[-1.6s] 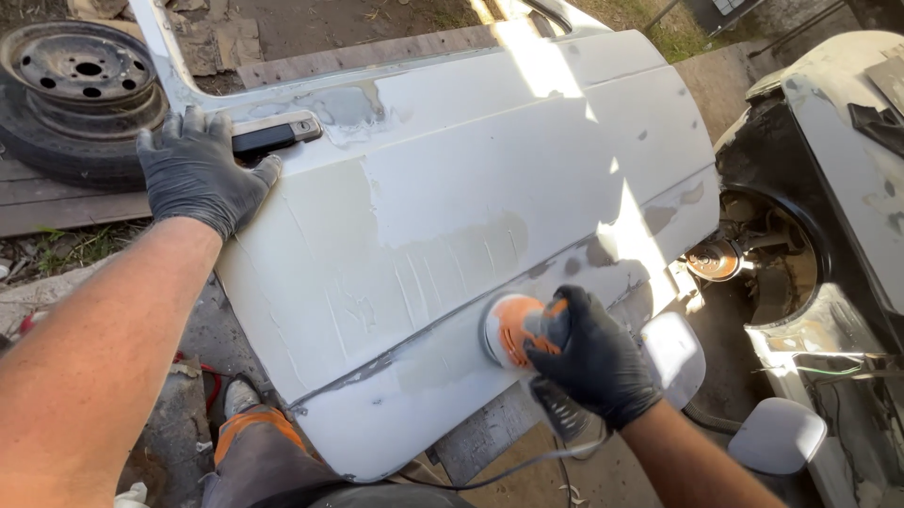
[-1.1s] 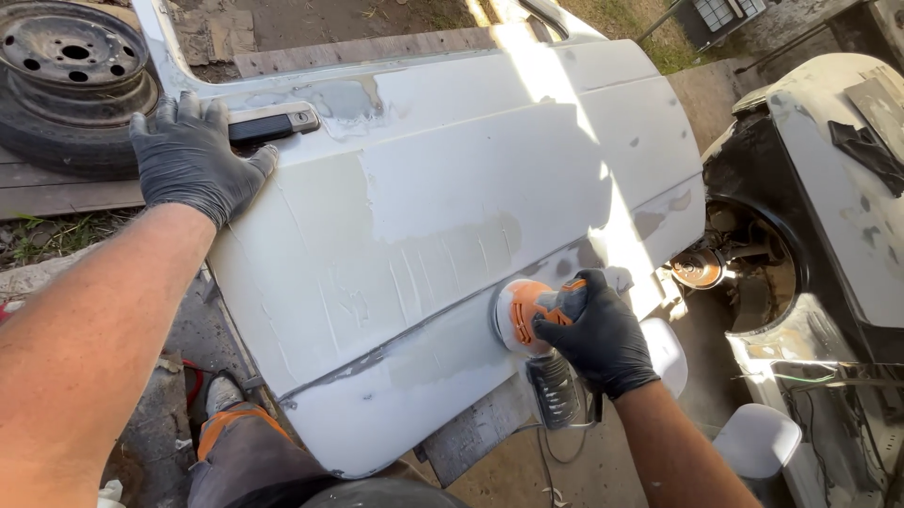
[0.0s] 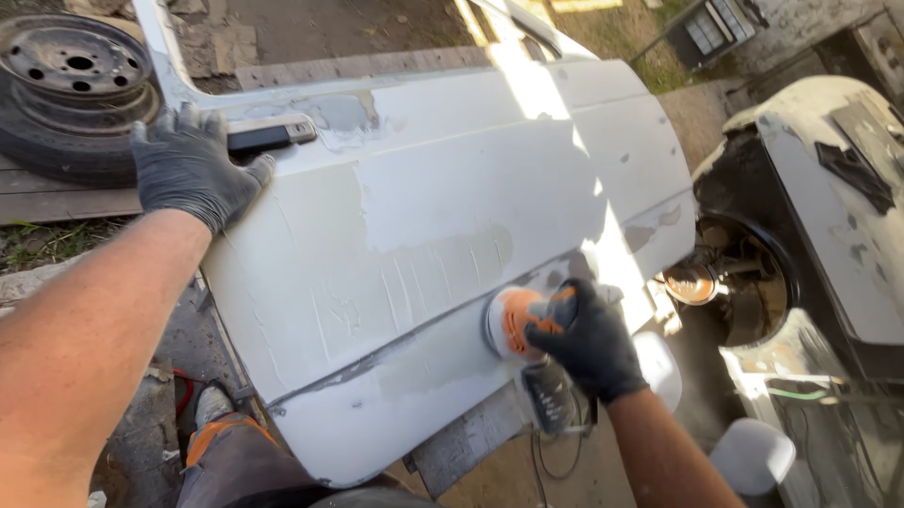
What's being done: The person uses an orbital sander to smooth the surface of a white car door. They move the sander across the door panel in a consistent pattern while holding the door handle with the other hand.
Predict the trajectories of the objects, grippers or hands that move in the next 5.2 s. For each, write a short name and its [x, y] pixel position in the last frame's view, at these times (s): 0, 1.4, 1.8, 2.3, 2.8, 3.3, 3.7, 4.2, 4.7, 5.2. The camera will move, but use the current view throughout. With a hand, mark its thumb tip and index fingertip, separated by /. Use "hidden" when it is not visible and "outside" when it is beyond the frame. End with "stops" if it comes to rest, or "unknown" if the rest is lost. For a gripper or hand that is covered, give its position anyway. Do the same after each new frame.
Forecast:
orange and grey orbital sander: [531, 325] [497, 344] [476, 353] [478, 351] [451, 367] [425, 383] [445, 376] [399, 398] [451, 370] [437, 377]
right hand: [531, 333]/[560, 290] [495, 350]/[524, 318] [478, 361]/[503, 319] [474, 357]/[511, 315] [451, 377]/[480, 332] [422, 394]/[458, 346] [444, 394]/[484, 343] [398, 407]/[433, 363] [446, 382]/[485, 341] [434, 389]/[471, 350]

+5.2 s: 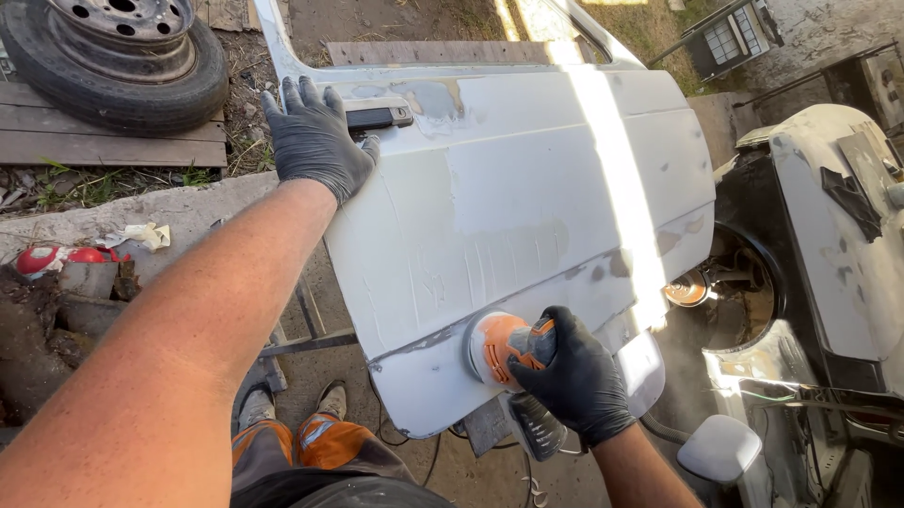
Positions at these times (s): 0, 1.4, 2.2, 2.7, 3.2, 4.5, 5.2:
orange and grey orbital sander: [514, 350] [456, 382] [426, 398] [453, 383] [531, 344] [489, 368] [502, 378]
right hand: [513, 360]/[545, 329] [454, 396]/[484, 360] [420, 424]/[454, 381] [453, 406]/[480, 363] [532, 356]/[569, 327] [481, 383]/[515, 342] [490, 394]/[528, 359]

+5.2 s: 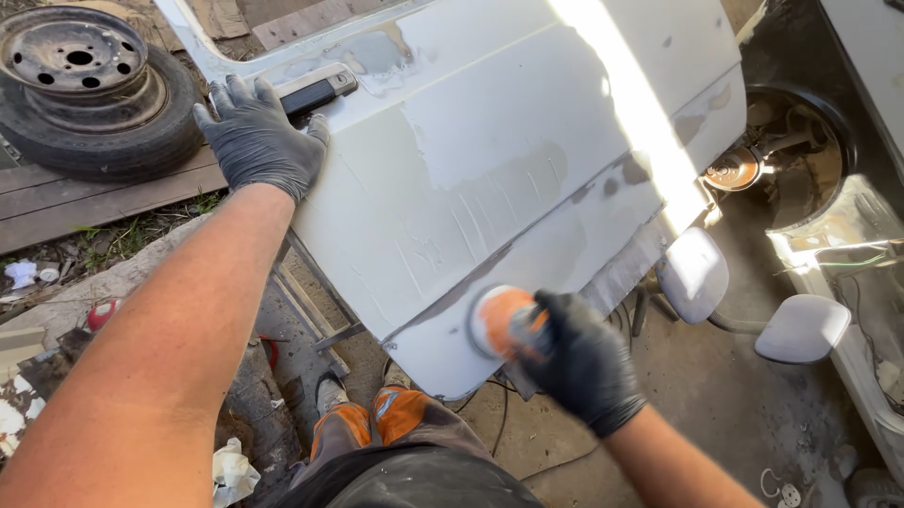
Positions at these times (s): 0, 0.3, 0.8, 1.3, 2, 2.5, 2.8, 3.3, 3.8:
orange and grey orbital sander: [516, 325] [519, 328] [501, 327] [487, 342] [492, 322] [487, 330] [529, 294] [513, 301] [488, 322]
right hand: [506, 343]/[539, 298] [517, 354]/[542, 309] [498, 351]/[520, 302] [490, 364]/[508, 321] [496, 352]/[514, 297] [508, 357]/[508, 315] [537, 313]/[556, 283] [516, 328]/[537, 288] [506, 336]/[507, 321]

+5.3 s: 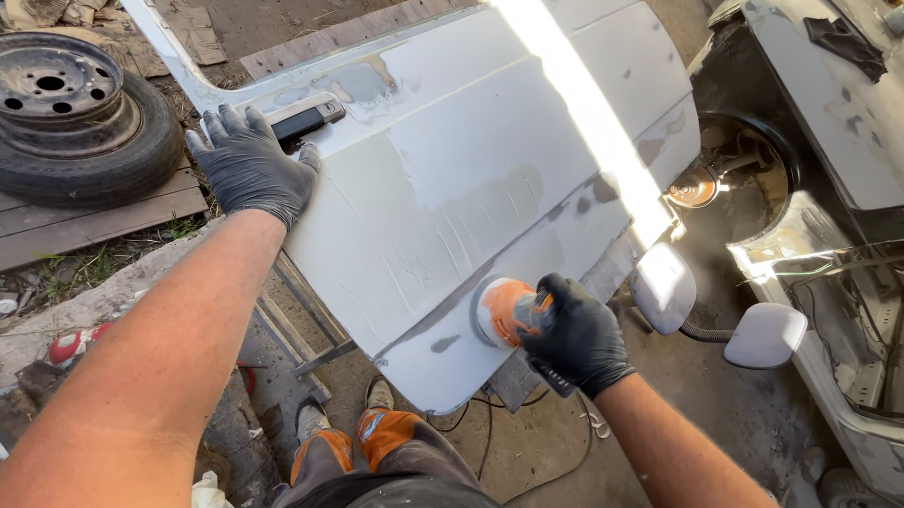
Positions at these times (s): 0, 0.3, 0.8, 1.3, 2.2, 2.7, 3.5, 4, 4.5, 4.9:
orange and grey orbital sander: [517, 315] [487, 331] [540, 306] [531, 311] [534, 303] [533, 321] [533, 322] [540, 284] [531, 319] [528, 320]
left hand: [306, 157]/[248, 113] [307, 147]/[248, 113] [309, 151]/[250, 113] [309, 151]/[249, 111] [331, 145]/[256, 106] stops
right hand: [526, 340]/[543, 297] [496, 364]/[506, 318] [546, 319]/[569, 285] [529, 327]/[558, 297] [537, 318]/[558, 290] [541, 340]/[555, 315] [541, 343]/[556, 317] [547, 296]/[564, 270] [538, 334]/[551, 314] [536, 337]/[550, 316]

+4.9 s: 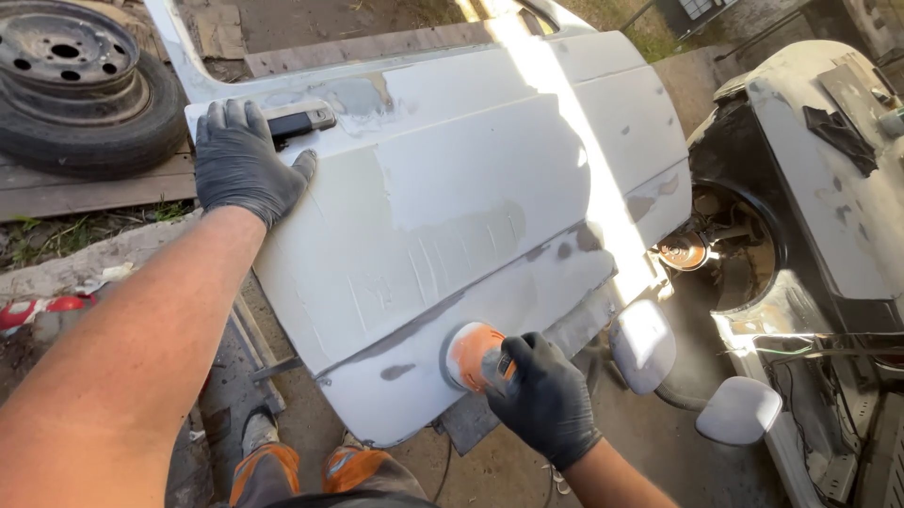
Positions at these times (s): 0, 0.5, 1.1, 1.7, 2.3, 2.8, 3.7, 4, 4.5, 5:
orange and grey orbital sander: [486, 360] [503, 337] [546, 310] [567, 299] [522, 312] [544, 297] [540, 296] [507, 322] [535, 305] [569, 301]
right hand: [492, 378]/[509, 359] [504, 350]/[531, 331] [547, 314]/[570, 295] [572, 299]/[597, 286] [523, 315]/[546, 292] [535, 302]/[565, 269] [531, 300]/[563, 267] [494, 331]/[530, 296] [515, 308]/[556, 272] [566, 302]/[601, 281]

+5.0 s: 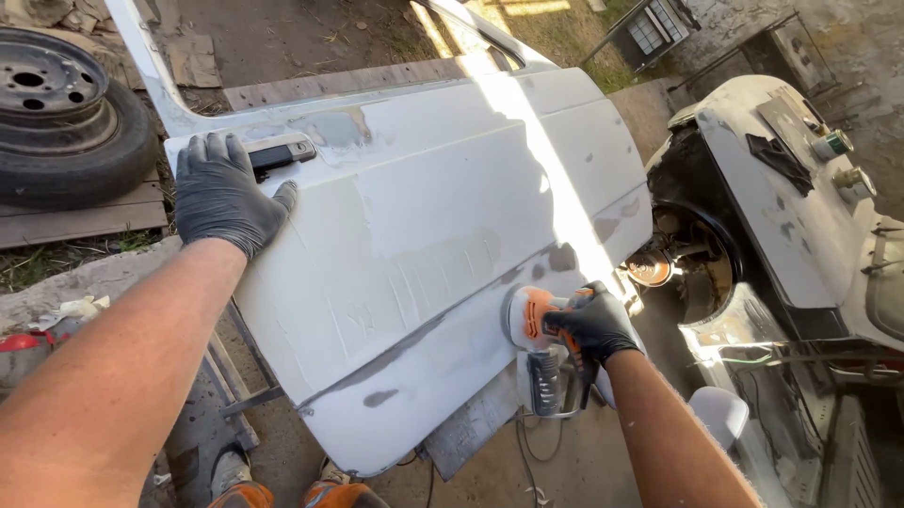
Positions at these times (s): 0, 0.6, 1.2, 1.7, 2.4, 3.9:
orange and grey orbital sander: [545, 320] [534, 313] [526, 344] [534, 331] [529, 338] [521, 355]
right hand: [543, 321]/[574, 300] [537, 321]/[556, 294] [527, 366]/[546, 337] [537, 348]/[553, 325] [535, 351]/[546, 329] [525, 370]/[547, 337]

